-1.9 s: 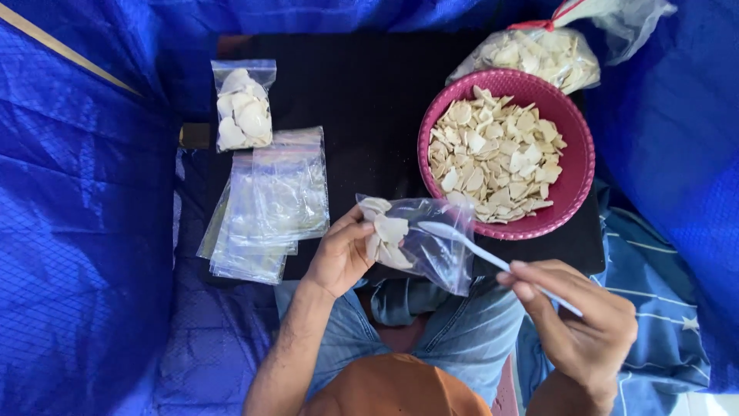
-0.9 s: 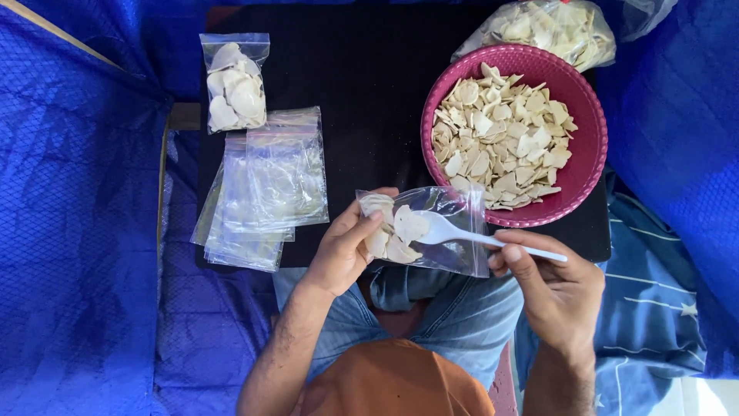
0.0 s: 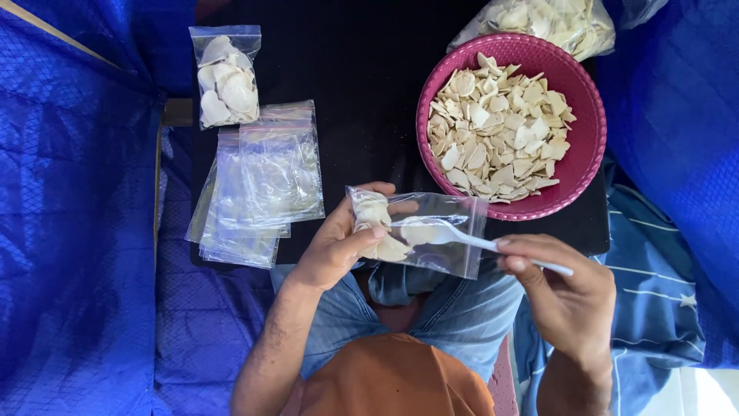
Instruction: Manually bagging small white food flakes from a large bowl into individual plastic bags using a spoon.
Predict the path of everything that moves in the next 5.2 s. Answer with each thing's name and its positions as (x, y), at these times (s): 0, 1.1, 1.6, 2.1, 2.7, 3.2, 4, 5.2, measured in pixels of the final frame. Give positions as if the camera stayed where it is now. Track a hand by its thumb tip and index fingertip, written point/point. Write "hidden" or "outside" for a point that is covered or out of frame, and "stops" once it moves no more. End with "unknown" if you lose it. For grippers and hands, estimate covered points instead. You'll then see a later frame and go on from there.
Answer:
white plastic spoon: (476, 242) (476, 251) (471, 254) (490, 251) (450, 242) (452, 235) (446, 232) (458, 250)
small clear zip bag partly filled with flakes: (418, 231) (417, 237) (418, 239) (405, 228) (418, 224) (410, 225) (402, 223) (411, 237)
left hand: (380, 233)/(390, 188) (364, 234)/(388, 188) (366, 230)/(389, 187) (349, 203)/(376, 180) (375, 213)/(404, 197) (367, 215)/(383, 208) (369, 217)/(362, 178) (370, 218)/(372, 175)
right hand: (508, 263)/(507, 252) (513, 290)/(507, 277) (511, 298)/(504, 283) (517, 281)/(518, 268) (462, 264)/(457, 250) (469, 261)/(468, 247) (461, 266)/(459, 247) (485, 296)/(476, 268)

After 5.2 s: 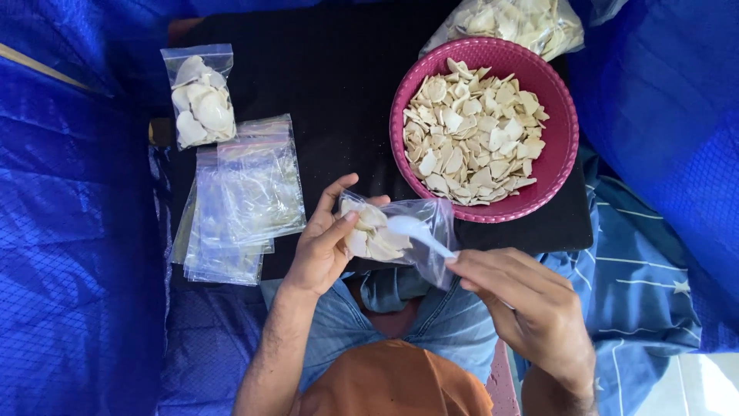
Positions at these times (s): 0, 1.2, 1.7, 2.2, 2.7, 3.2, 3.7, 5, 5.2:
white plastic spoon: (436, 245) (411, 215) (422, 250) (558, 168) (488, 175) (533, 123) (516, 134) (510, 164) (502, 167)
small clear zip bag partly filled with flakes: (395, 235) (383, 219) (392, 236) (385, 222) (385, 214) (380, 210) (376, 194) (395, 191) (395, 191)
left hand: (353, 219)/(352, 176) (373, 222)/(326, 158) (405, 279)/(413, 195) (402, 249)/(394, 223) (411, 233)/(395, 222) (398, 243)/(381, 219) (393, 230)/(374, 205) (413, 237)/(398, 209) (409, 242)/(403, 221)
right hand: (467, 289)/(454, 262) (427, 229)/(415, 210) (416, 263)/(409, 237) (575, 185)/(584, 168) (495, 194)/(484, 190) (549, 147)/(551, 126) (540, 155)/(534, 126) (528, 185)/(530, 171) (520, 185)/(519, 174)

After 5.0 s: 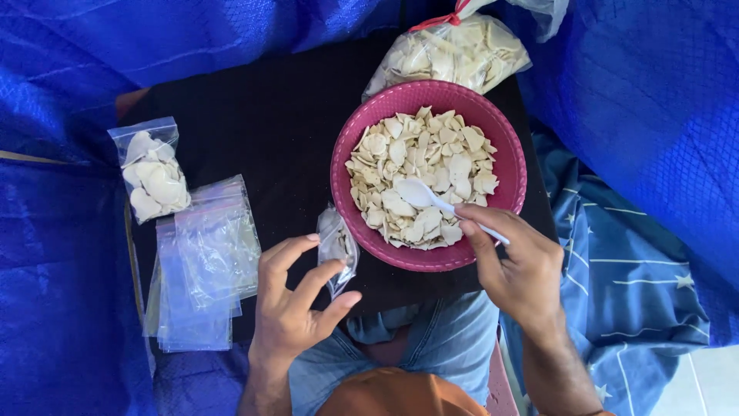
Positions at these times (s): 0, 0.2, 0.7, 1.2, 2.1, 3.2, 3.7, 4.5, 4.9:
white plastic spoon: (447, 207) (441, 210) (470, 223) (470, 235) (463, 209) (438, 194) (410, 205) (443, 294) (379, 279)
small clear zip bag partly filled with flakes: (337, 246) (339, 244) (334, 247) (334, 249) (324, 249) (326, 255) (326, 256) (331, 254) (338, 268)
left hand: (361, 291)/(342, 264) (359, 294)/(348, 275) (336, 285)/(334, 284) (345, 284)/(342, 289) (321, 281)/(321, 285) (326, 290)/(328, 290) (330, 290)/(329, 294) (343, 288)/(333, 287) (362, 310)/(355, 313)
right hand: (468, 226)/(467, 212) (461, 226)/(458, 215) (487, 230)/(490, 218) (496, 230)/(487, 229) (485, 216)/(475, 208) (470, 193)/(456, 188) (432, 211)/(421, 203) (474, 310)/(464, 293) (390, 298)/(389, 280)

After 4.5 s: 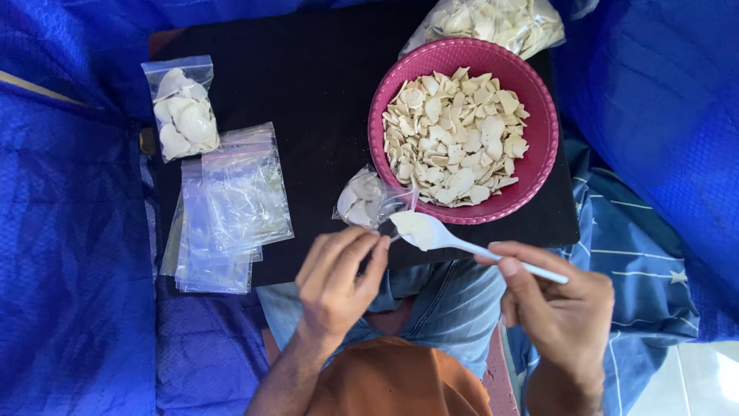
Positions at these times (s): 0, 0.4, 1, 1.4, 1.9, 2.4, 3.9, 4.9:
white plastic spoon: (479, 251) (413, 236) (413, 235) (422, 243) (426, 241) (426, 231) (430, 234) (424, 227)
small clear zip bag partly filled with flakes: (374, 203) (378, 219) (387, 230) (395, 246) (389, 249) (385, 210) stops
left hand: (381, 238)/(375, 234) (397, 262)/(393, 262) (413, 286)/(407, 282) (379, 282)/(366, 268) (362, 250)/(373, 230) (349, 200)/(362, 192) (351, 199)/(365, 190) (351, 218)/(365, 195)
right hand: (509, 267)/(501, 250) (422, 255)/(422, 238) (422, 256)/(424, 242) (435, 260)/(432, 243) (443, 260)/(444, 242) (444, 243)/(436, 234) (448, 249)/(437, 242) (450, 246)/(442, 230)

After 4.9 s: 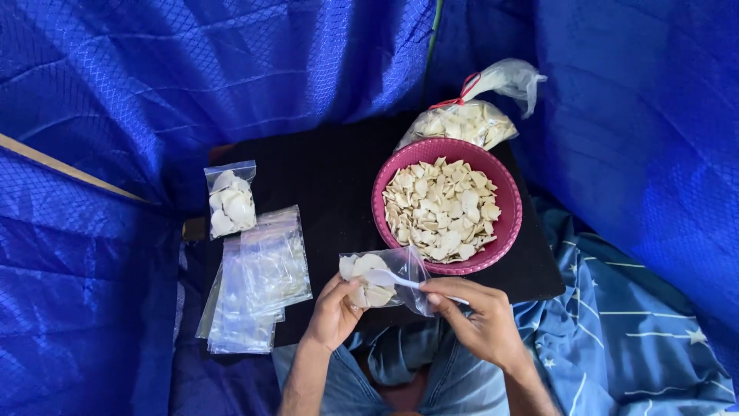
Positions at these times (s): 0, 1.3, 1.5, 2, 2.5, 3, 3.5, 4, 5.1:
white plastic spoon: (411, 284) (518, 248) (517, 244) (475, 238) (482, 225) (468, 239) (436, 258) (442, 259) (423, 285)
small clear zip bag partly filled with flakes: (386, 280) (372, 283) (369, 283) (360, 298) (349, 305) (346, 284) (353, 277) (351, 274) (376, 274)
left hand: (353, 286)/(366, 266) (345, 270)/(349, 250) (356, 280)/(334, 244) (346, 335)/(333, 242) (341, 342)/(332, 248) (299, 302)/(338, 249) (333, 287)/(312, 246) (310, 271)/(326, 261) (340, 277)/(352, 250)
right hand: (434, 300)/(426, 286) (531, 256)/(533, 249) (527, 241)/(523, 242) (487, 236)/(479, 235) (486, 228)/(480, 225) (484, 245)/(476, 243) (448, 267)/(439, 261) (464, 266)/(452, 256) (440, 302)/(434, 288)

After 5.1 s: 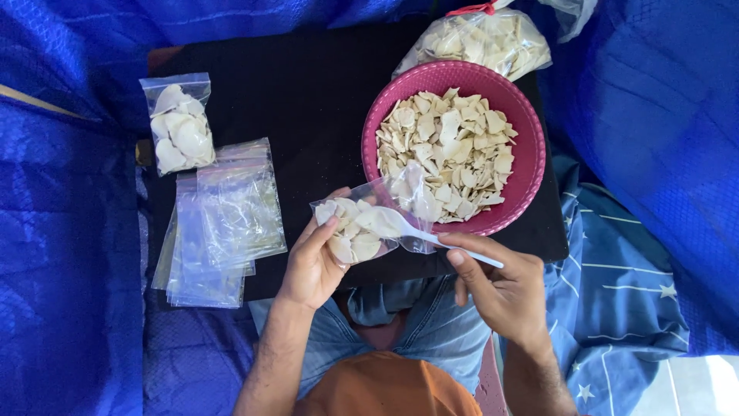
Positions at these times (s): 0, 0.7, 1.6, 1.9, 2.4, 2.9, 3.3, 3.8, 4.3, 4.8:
white plastic spoon: (434, 238) (439, 262) (446, 262) (449, 259) (431, 249) (431, 265) (441, 244) (420, 244) (416, 246) (436, 211)
small clear zip bag partly filled with flakes: (375, 220) (386, 244) (381, 244) (381, 245) (365, 228) (374, 239) (373, 242) (387, 250) (378, 245) (378, 224)
left hand: (334, 223)/(348, 190) (352, 238)/(352, 191) (356, 272)/(347, 189) (360, 275)/(345, 187) (354, 259)/(322, 184) (339, 243)/(336, 186) (334, 234)/(342, 189) (367, 310)/(313, 199) (368, 259)/(368, 238) (359, 250)/(351, 208)
right hand: (453, 258)/(447, 242) (466, 271)/(451, 261) (480, 285)/(471, 270) (483, 281)/(474, 268) (456, 273)/(448, 256) (455, 287)/(449, 272) (469, 263)/(461, 250) (442, 255)/(431, 238) (419, 245)/(417, 237) (417, 215)/(410, 208)

